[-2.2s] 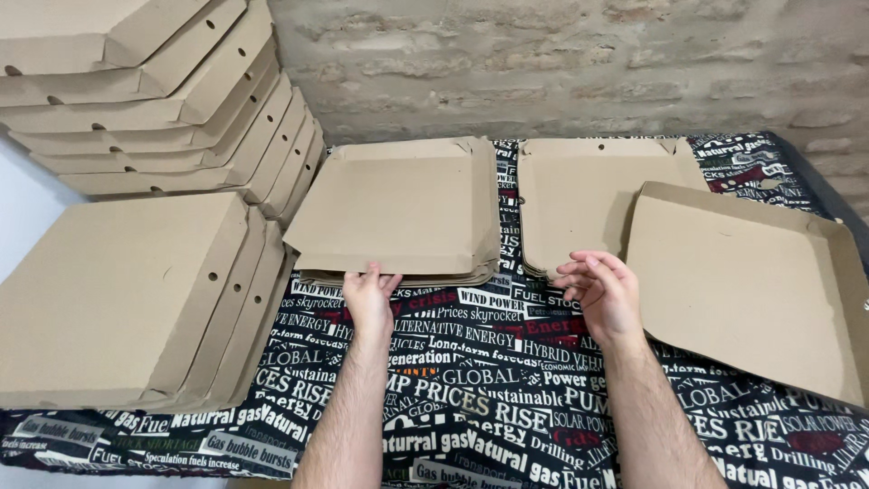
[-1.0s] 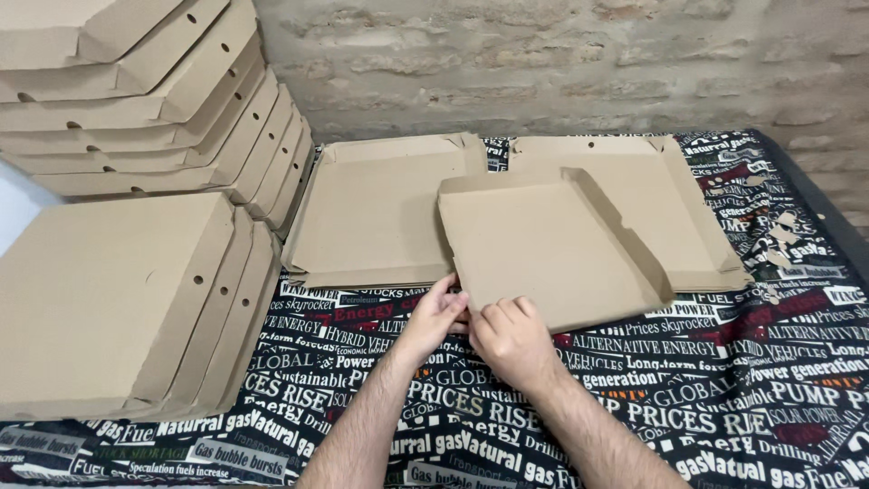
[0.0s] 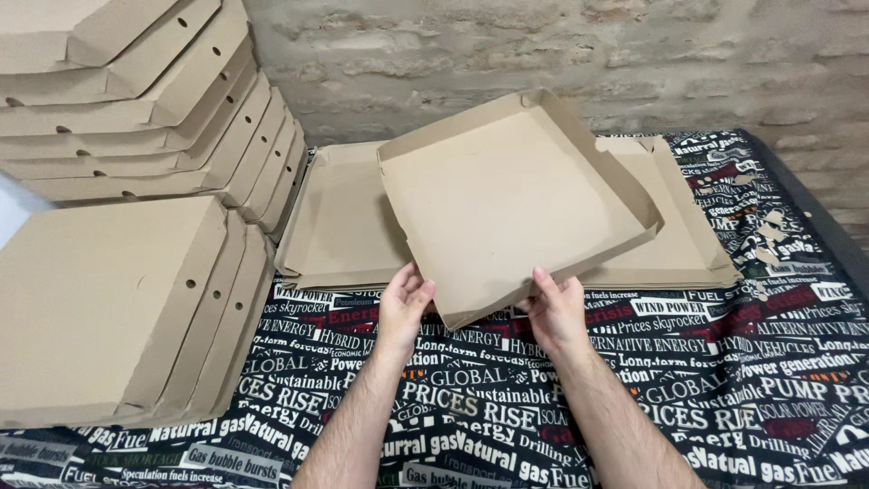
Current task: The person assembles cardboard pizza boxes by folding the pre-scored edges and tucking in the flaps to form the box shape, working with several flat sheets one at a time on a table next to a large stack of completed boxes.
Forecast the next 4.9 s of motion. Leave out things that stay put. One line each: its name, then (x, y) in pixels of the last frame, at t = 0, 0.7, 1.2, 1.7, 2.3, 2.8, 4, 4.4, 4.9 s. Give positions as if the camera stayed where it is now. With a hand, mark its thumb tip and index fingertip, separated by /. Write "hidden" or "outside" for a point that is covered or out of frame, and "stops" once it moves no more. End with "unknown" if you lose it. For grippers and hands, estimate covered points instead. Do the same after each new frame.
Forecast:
cardboard pizza box lid: (513, 206) (539, 203) (511, 204) (499, 210) (507, 202) (509, 207) (544, 193) (535, 195) (507, 204)
left hand: (427, 282)/(412, 260) (465, 311)/(460, 305) (426, 285)/(422, 267) (385, 283)/(397, 263) (424, 291)/(425, 266) (429, 305)/(433, 277) (465, 312)/(459, 305) (462, 314)/(467, 310) (421, 282)/(407, 259)
right hand: (536, 270)/(536, 261) (550, 261)/(555, 253) (524, 277)/(530, 259) (669, 245)/(598, 226) (579, 262)/(574, 232) (562, 263)/(570, 254) (564, 257)/(578, 247) (562, 256)/(577, 246) (553, 270)/(561, 255)

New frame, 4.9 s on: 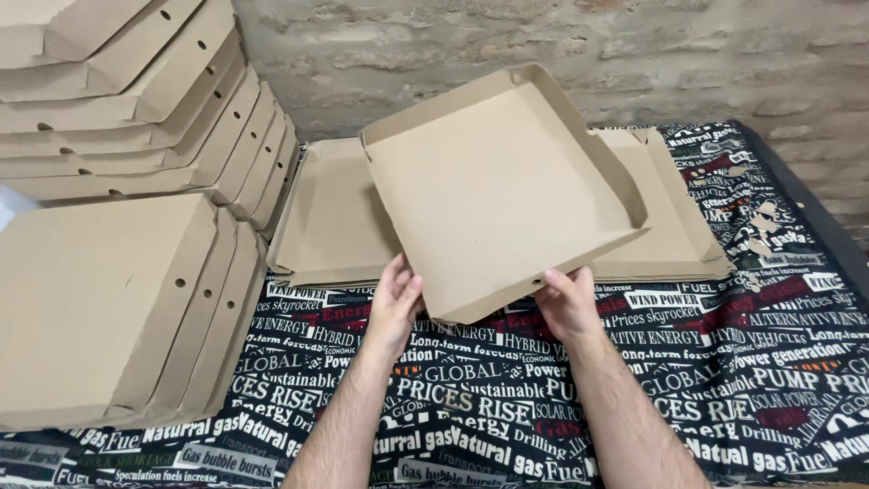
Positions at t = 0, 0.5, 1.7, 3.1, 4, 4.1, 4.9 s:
cardboard pizza box lid: (500, 197) (495, 220) (550, 184) (483, 265) (524, 199) (527, 193) (487, 211)
left hand: (415, 277)/(401, 254) (369, 275)/(379, 251) (427, 287)/(424, 276) (378, 259)/(370, 259) (489, 328)/(486, 320) (484, 328)/(485, 321) (384, 274)/(384, 259)
right hand: (547, 263)/(555, 247) (649, 226)/(595, 224) (613, 235)/(607, 235) (589, 245)/(578, 248) (558, 250)/(568, 239) (562, 249)/(572, 238) (655, 254)/(578, 213)

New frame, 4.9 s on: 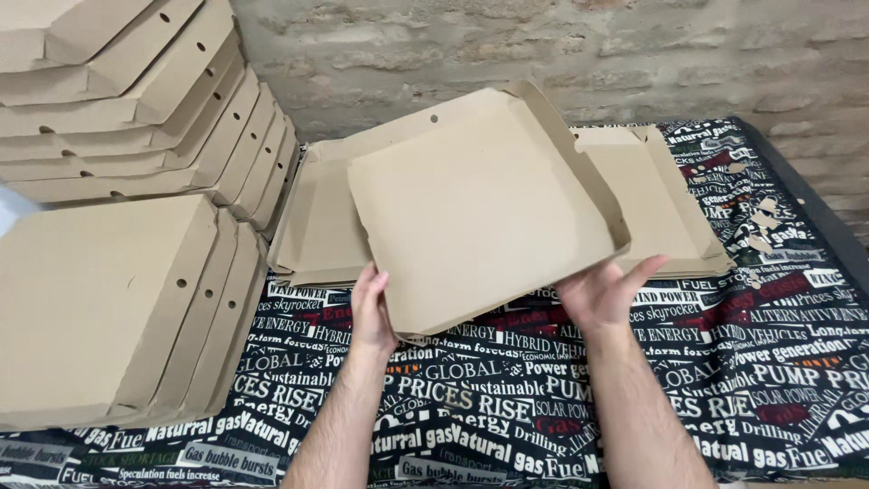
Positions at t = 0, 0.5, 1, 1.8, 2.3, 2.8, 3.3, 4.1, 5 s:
cardboard pizza box lid: (486, 211) (493, 251) (528, 200) (534, 192) (496, 229) (491, 212) (533, 212) (581, 202) (602, 205)
left hand: (384, 274)/(384, 259) (373, 273)/(395, 266) (481, 323)/(469, 313) (457, 304)/(448, 295) (405, 273)/(401, 263) (408, 273)/(407, 269) (436, 285)/(440, 282) (452, 294)/(458, 296) (456, 297)/(462, 298)
right hand: (654, 252)/(577, 212) (604, 254)/(589, 256) (583, 243)/(581, 248) (596, 245)/(597, 237) (592, 241)/(591, 240) (593, 239)/(594, 239) (623, 227)/(632, 215) (596, 264)/(587, 256) (621, 276)/(612, 274)

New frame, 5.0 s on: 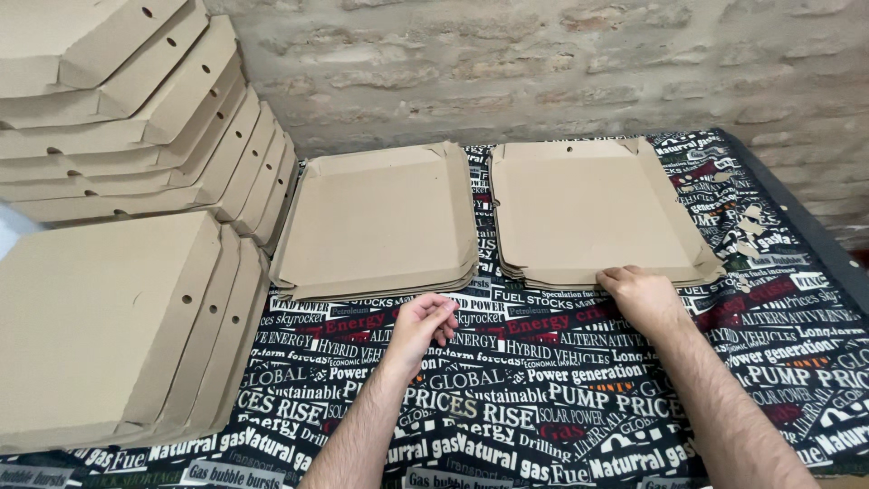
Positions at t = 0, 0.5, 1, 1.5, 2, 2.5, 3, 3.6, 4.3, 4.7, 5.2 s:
cardboard pizza box lid: (86, 321) (86, 321) (86, 321) (68, 306) (18, 354) (371, 299) (463, 289) (500, 240) (768, 275) (726, 310) (726, 310)
cardboard pizza box base: hidden hidden hidden hidden hidden hidden hidden (450, 393) (456, 309) (460, 303) (469, 287)
left hand: (452, 303)/(458, 305) (452, 306)/(453, 305) (147, 390)/(143, 403) (46, 393)/(37, 410) (57, 430)/outside (414, 414)/(368, 389) (346, 346)/(338, 323) (358, 367)/(335, 311) (464, 400)/(480, 387) (460, 387)/(475, 388) (514, 363)/(510, 349)
right hand: (612, 280)/(603, 278) (536, 329)/(544, 323) (526, 332)/(528, 325) (525, 333)/(531, 328) (524, 340)/(527, 331) (497, 334)/(489, 307) (555, 298)/(548, 287) (634, 268)/(646, 234) (657, 291)/(660, 272) (587, 323)/(596, 308) (591, 353)/(582, 299)

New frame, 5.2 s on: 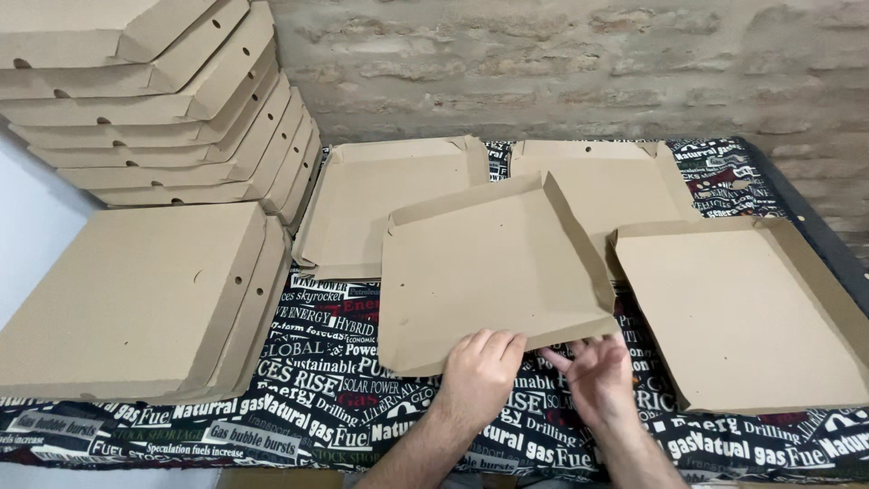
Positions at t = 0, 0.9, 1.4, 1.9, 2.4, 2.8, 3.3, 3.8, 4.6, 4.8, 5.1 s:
cardboard pizza box lid: (744, 312) (744, 312) (744, 312) (744, 312) (744, 312) (744, 312) (744, 312) (756, 310) (520, 234) (510, 223) (501, 193)
cardboard pizza box base: (489, 276) (550, 271) (519, 186) (544, 182) (495, 192) (410, 194) (401, 195) stops
left hand: (527, 353)/(525, 338) (425, 280)/(426, 271) (438, 258)/(414, 247) (476, 301)/(468, 299) (417, 262)/(408, 256) (383, 261)/(383, 262) (410, 270)/(400, 286) (423, 269)/(417, 288) (432, 272)/(426, 258) (427, 271)/(421, 253) (419, 269)/(415, 248)
right hand: (605, 345)/(597, 296) (669, 245)/(644, 249) (558, 244)/(568, 233) (586, 248)/(591, 242) (580, 240)/(573, 237) (552, 248)/(545, 246) (543, 258)/(540, 258) (654, 302)/(649, 297) (537, 298)/(544, 300) (537, 297)/(538, 293) (542, 284)/(543, 278)

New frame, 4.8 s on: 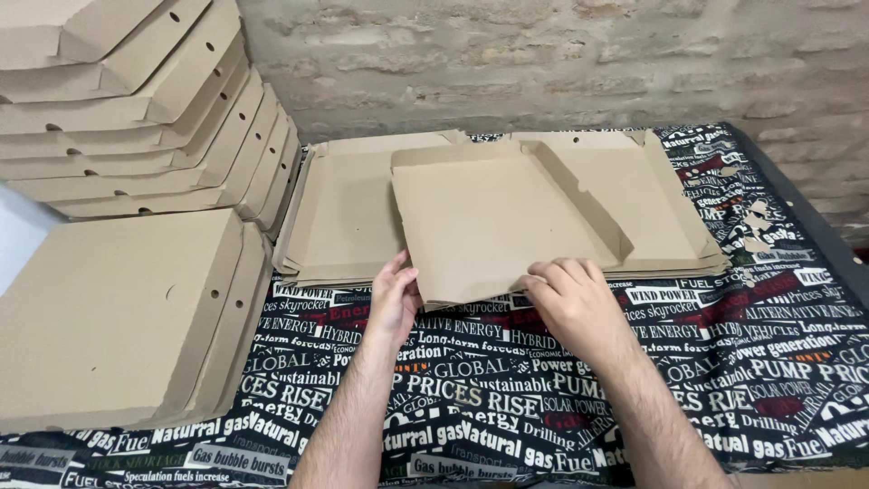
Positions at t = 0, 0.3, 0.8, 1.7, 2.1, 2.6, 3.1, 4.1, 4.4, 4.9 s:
cardboard pizza box lid: (500, 223) (489, 190) (525, 196) (512, 188) (498, 217) (519, 225) (512, 203) (551, 193) (552, 200) (542, 201)
left hand: (416, 270)/(408, 252) (407, 269)/(402, 248) (456, 288)/(429, 257) (428, 273)/(408, 252) (380, 265)/(374, 250) (344, 254)/(391, 255) (423, 268)/(421, 255) (434, 281)/(427, 271) (491, 317)/(479, 300) (454, 290)/(440, 272)
right hand: (530, 295)/(530, 291) (534, 281)/(535, 274) (565, 245)/(571, 239) (555, 253)/(562, 244) (646, 242)/(586, 232) (611, 243)/(589, 243) (563, 252)/(550, 243) (610, 243)/(605, 241) (586, 253)/(589, 248) (590, 252)/(588, 252)

